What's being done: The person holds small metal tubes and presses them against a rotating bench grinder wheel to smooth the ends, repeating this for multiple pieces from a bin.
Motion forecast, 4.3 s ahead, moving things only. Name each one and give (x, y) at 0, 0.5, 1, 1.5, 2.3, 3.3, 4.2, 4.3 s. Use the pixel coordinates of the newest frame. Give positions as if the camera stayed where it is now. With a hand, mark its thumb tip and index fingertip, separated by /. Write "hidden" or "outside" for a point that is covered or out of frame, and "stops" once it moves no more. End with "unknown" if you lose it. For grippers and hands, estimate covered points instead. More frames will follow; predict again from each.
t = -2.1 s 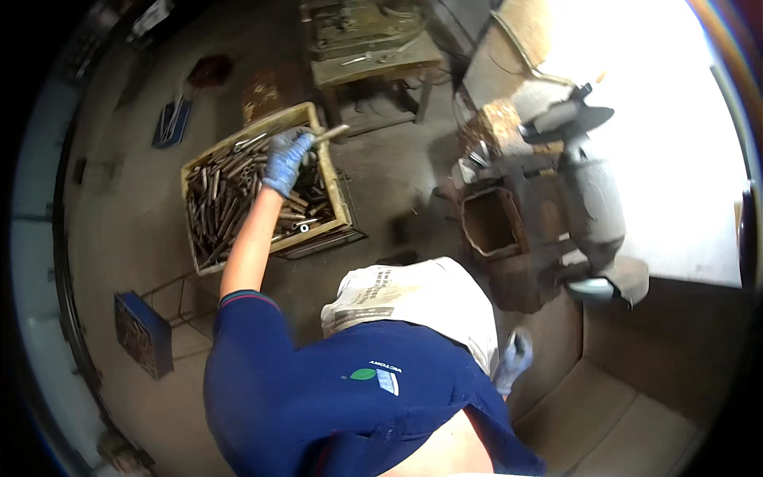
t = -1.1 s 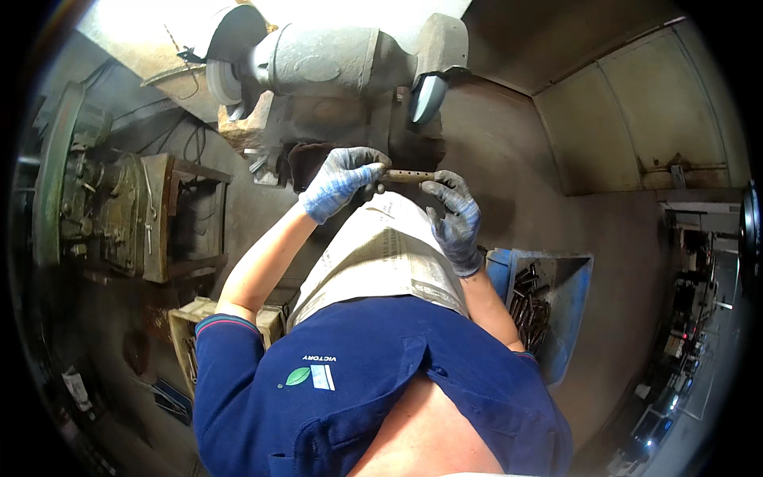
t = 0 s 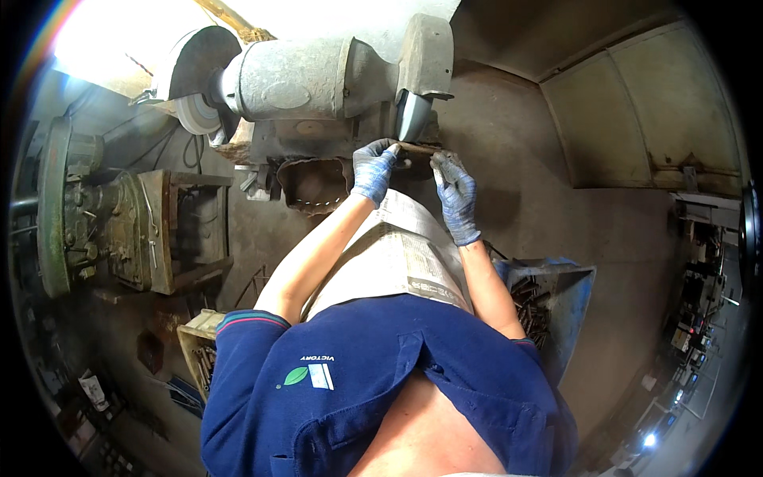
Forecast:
small perforated metal tube: (415, 148) (392, 146) (399, 147) (391, 164) (402, 164) (391, 144) stops
left hand: (399, 145)/(402, 145) (375, 143)/(379, 143) (383, 143)/(386, 146) (364, 162)/(368, 159) (376, 165)/(380, 159) (370, 140)/(373, 140) stops
right hand: (432, 170)/(436, 157) (410, 167)/(411, 155) (421, 164)/(417, 156) (406, 201)/(411, 174) (423, 197)/(424, 175) (414, 163)/(408, 153) stops

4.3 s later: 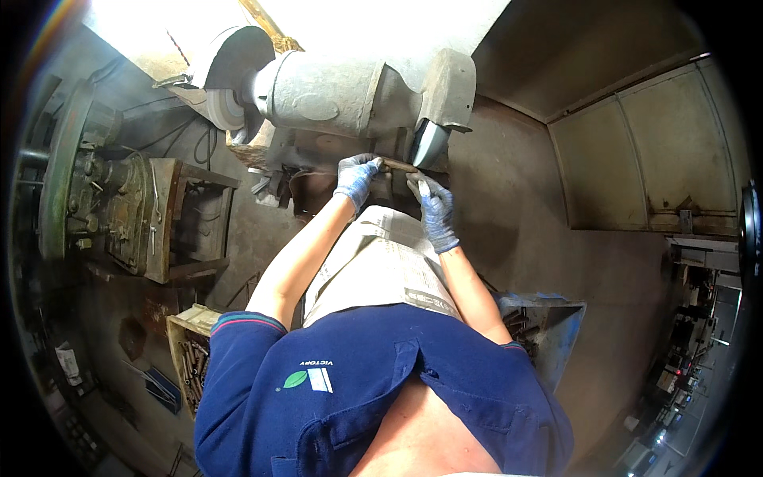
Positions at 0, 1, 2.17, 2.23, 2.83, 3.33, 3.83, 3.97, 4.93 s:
small perforated metal tube: (399, 166) (416, 202) (400, 170) (402, 173) (484, 269) hidden hidden hidden hidden
left hand: (382, 160)/(384, 160) (389, 197)/(394, 191) (378, 167)/(381, 165) (378, 172)/(381, 169) (413, 218)/(418, 213) (322, 241)/(327, 239) (212, 354)/(211, 350) (215, 354)/(212, 355) (201, 354)/(198, 352)
right hand: (418, 184)/(414, 176) (419, 242)/(432, 220) (417, 193)/(415, 179) (417, 202)/(419, 185) (465, 308)/(493, 286) (489, 288)/(493, 278) (407, 248)/(400, 239) (405, 246)/(398, 237) (412, 262)/(408, 252)

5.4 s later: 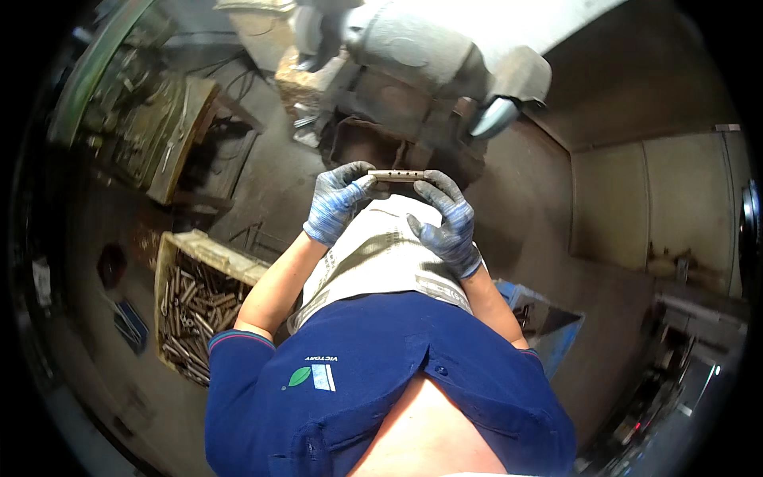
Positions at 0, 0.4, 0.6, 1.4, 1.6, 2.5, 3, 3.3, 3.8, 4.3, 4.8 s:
small perforated metal tube: (398, 175) (449, 172) (464, 171) (474, 151) (475, 151) (473, 153) (453, 135) (466, 151) (477, 161) (479, 156) (476, 154)
left hand: (373, 179)/(378, 171) (426, 164)/(429, 165) (441, 164)/(442, 161) (459, 144)/(463, 144) (462, 144)/(466, 145) (461, 142)/(462, 145) (438, 127)/(441, 129) (437, 143)/(440, 141) (454, 140)/(456, 148) (456, 145)/(458, 145) (457, 143)/(458, 142)
right hand: (410, 216)/(420, 185) (456, 200)/(461, 186) (470, 198)/(477, 185) (482, 176)/(487, 165) (485, 173)/(488, 165) (486, 169)/(485, 167) (464, 157)/(465, 148) (466, 188)/(480, 167) (473, 210)/(489, 183) (494, 191)/(494, 174) (486, 185)/(487, 170)

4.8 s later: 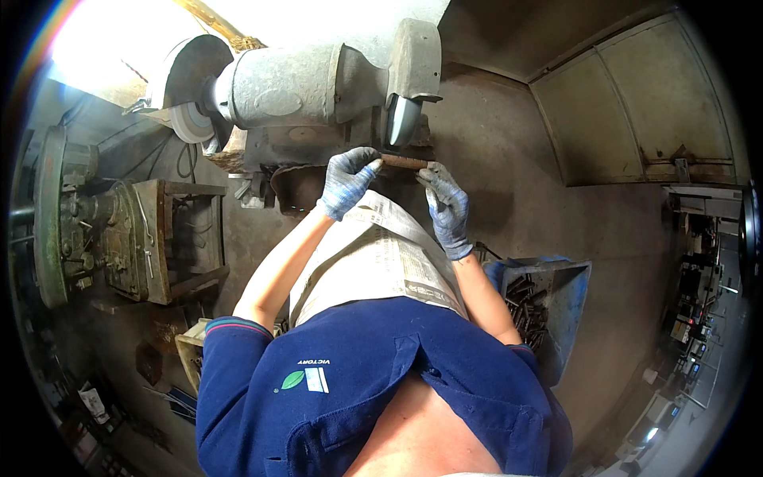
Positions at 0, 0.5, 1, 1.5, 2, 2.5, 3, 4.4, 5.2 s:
small perforated metal tube: (404, 162) (400, 152) (399, 153) (379, 148) (407, 188) (472, 254) hidden hidden hidden
left hand: (378, 161)/(380, 158) (382, 151)/(385, 150) (382, 152)/(384, 153) (361, 148)/(365, 147) (377, 191)/(381, 179) (413, 239)/(413, 230) (346, 220)/(347, 219) (223, 345)/(223, 348) (222, 339)/(221, 337)
right hand: (428, 189)/(422, 173) (423, 170)/(420, 161) (424, 168)/(418, 162) (403, 165)/(398, 157) (413, 231)/(426, 201) (454, 296)/(483, 275) (489, 304)/(505, 296) (372, 244)/(364, 239) (400, 240)/(394, 233)

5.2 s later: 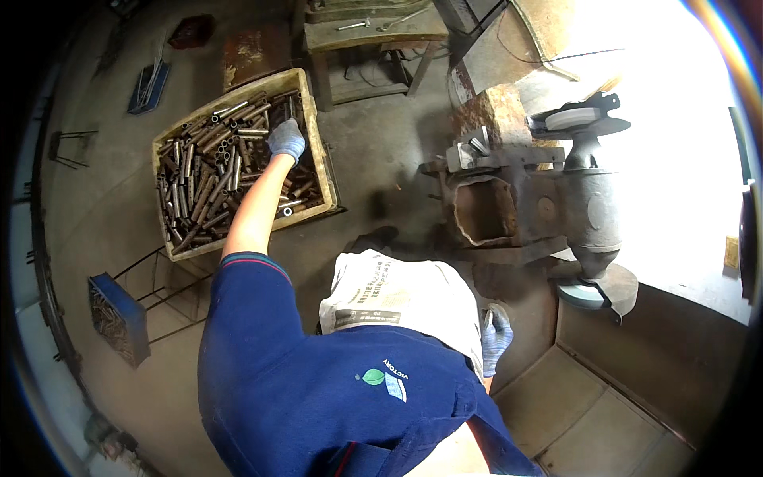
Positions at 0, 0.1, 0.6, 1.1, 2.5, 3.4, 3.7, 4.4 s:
small perforated metal tube: hidden hidden (293, 110) (311, 112) (554, 308) (548, 302) (549, 296) (545, 275)
left hand: (293, 129)/(293, 126) (293, 125)/(292, 125) (300, 126)/(296, 123) (300, 107)/(315, 112) (549, 303)/(552, 297) (547, 284)/(547, 284) (546, 281)/(547, 283) (543, 262)/(544, 264)
right hand: (485, 314)/(490, 307) (481, 312)/(485, 305) (480, 302)/(483, 295) (486, 307)/(488, 300) (544, 336)/(549, 324) (536, 319)/(544, 317) (541, 316)/(546, 310) (538, 293)/(542, 290)

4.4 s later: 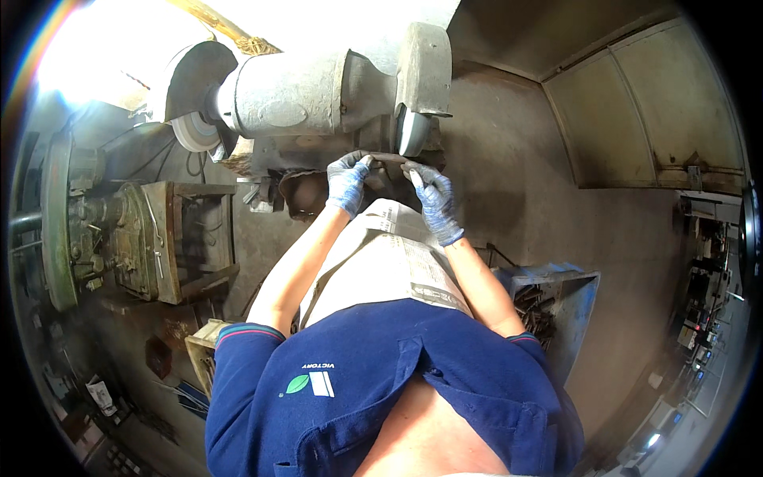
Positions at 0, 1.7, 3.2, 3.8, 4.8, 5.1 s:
small perforated metal tube: (389, 159) (400, 197) (388, 157) (395, 158) (442, 228) (522, 314)
left hand: (371, 157)/(374, 156) (368, 180)/(375, 190) (371, 155)/(374, 157) (381, 153)/(384, 156) (410, 219)/(413, 211) (392, 228)/(394, 224)
right hand: (408, 174)/(407, 167) (413, 254)/(424, 213) (414, 175)/(409, 166) (420, 174)/(413, 169) (432, 275)/(458, 250) (509, 330)/(521, 317)

